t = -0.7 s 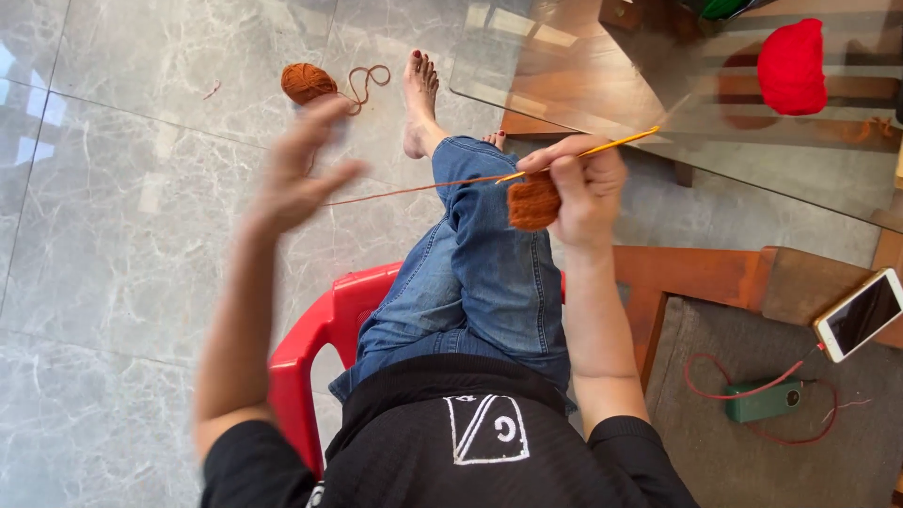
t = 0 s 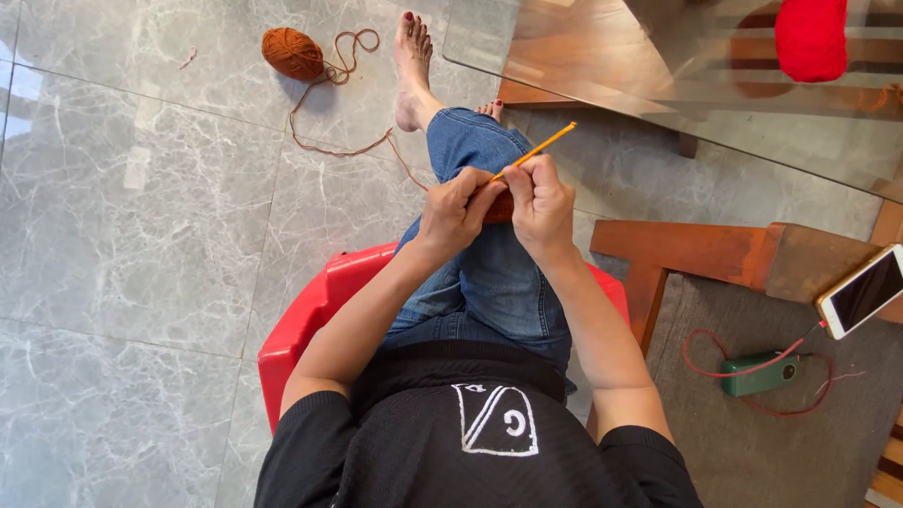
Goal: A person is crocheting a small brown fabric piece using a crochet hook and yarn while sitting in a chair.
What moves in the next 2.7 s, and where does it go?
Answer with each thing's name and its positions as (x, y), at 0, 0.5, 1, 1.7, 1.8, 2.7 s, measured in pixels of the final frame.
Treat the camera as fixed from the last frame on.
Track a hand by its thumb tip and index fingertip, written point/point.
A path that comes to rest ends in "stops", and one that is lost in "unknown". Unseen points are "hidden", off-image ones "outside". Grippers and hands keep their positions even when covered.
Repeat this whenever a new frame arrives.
orange crochet hook: (531, 154) (539, 151) (540, 159) (566, 192) (567, 197) (581, 247)
small brown crocheted piece: (499, 207) (511, 200) (512, 204) (529, 235) (529, 238) (541, 287)
left hand: (500, 187)/(496, 185) (513, 175)/(508, 175) (509, 182)/(505, 181) (529, 210)/(531, 199) (527, 220)/(529, 201) (456, 261)/(463, 198)
right hand: (509, 164)/(514, 179) (521, 171)/(539, 158) (534, 183)/(538, 189) (542, 197)/(532, 195) (551, 197)/(539, 198) (549, 260)/(542, 258)

